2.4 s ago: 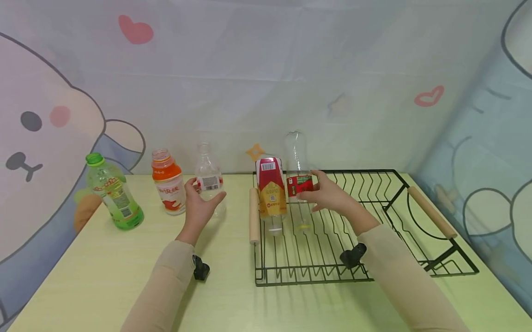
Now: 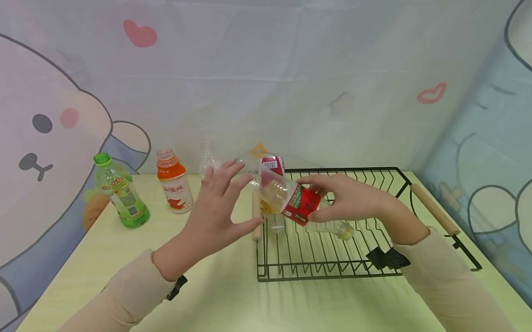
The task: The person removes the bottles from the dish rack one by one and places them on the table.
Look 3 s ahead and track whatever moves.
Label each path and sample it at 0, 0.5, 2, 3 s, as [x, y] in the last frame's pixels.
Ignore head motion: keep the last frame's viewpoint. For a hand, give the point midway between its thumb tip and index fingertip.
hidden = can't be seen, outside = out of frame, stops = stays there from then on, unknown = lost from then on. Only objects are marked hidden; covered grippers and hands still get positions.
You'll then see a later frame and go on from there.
clear cola bottle with red label: [295, 200] [291, 208] [268, 210] [214, 194]
left hand: [255, 197] [268, 203] [259, 209] [213, 197]
right hand: [298, 198] [294, 204] [278, 202] [295, 157]

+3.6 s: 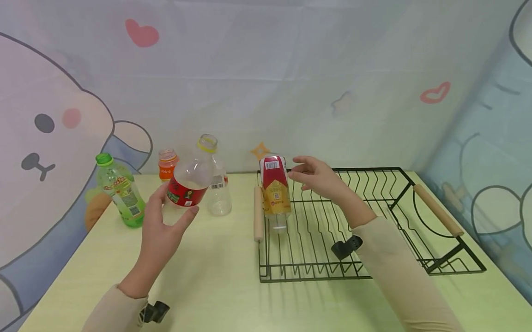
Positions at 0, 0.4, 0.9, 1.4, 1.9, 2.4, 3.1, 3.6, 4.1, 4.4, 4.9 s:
clear cola bottle with red label: [185, 193] [172, 199] [153, 203] [143, 206] stops
tea bottle with red and yellow label: [276, 193] [276, 193] [276, 193] [276, 193] [276, 193] [277, 193] [276, 193] [285, 176] [290, 170] [288, 172] [283, 180]
left hand: [189, 192] [176, 198] [158, 202] [149, 207] [147, 208] [148, 209] [139, 205] [130, 197] [170, 195] [191, 197] [214, 189]
right hand: [287, 166] [285, 173] [284, 178] [282, 182] [281, 184] [280, 186] [279, 185] [286, 172] [293, 164] [292, 166] [288, 173]

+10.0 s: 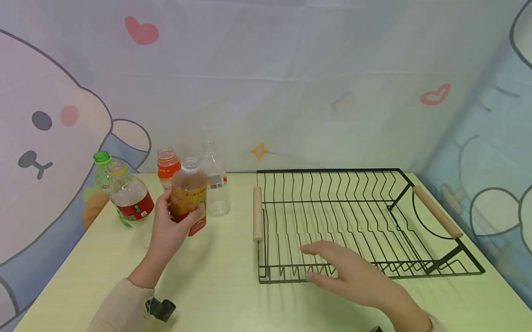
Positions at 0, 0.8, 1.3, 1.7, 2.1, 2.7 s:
tea bottle with red and yellow label: [189, 196] [187, 212] [188, 215] stops
left hand: [191, 196] [188, 209] [190, 214] [190, 215] [189, 214] [183, 214]
right hand: [300, 255] [297, 264] stops

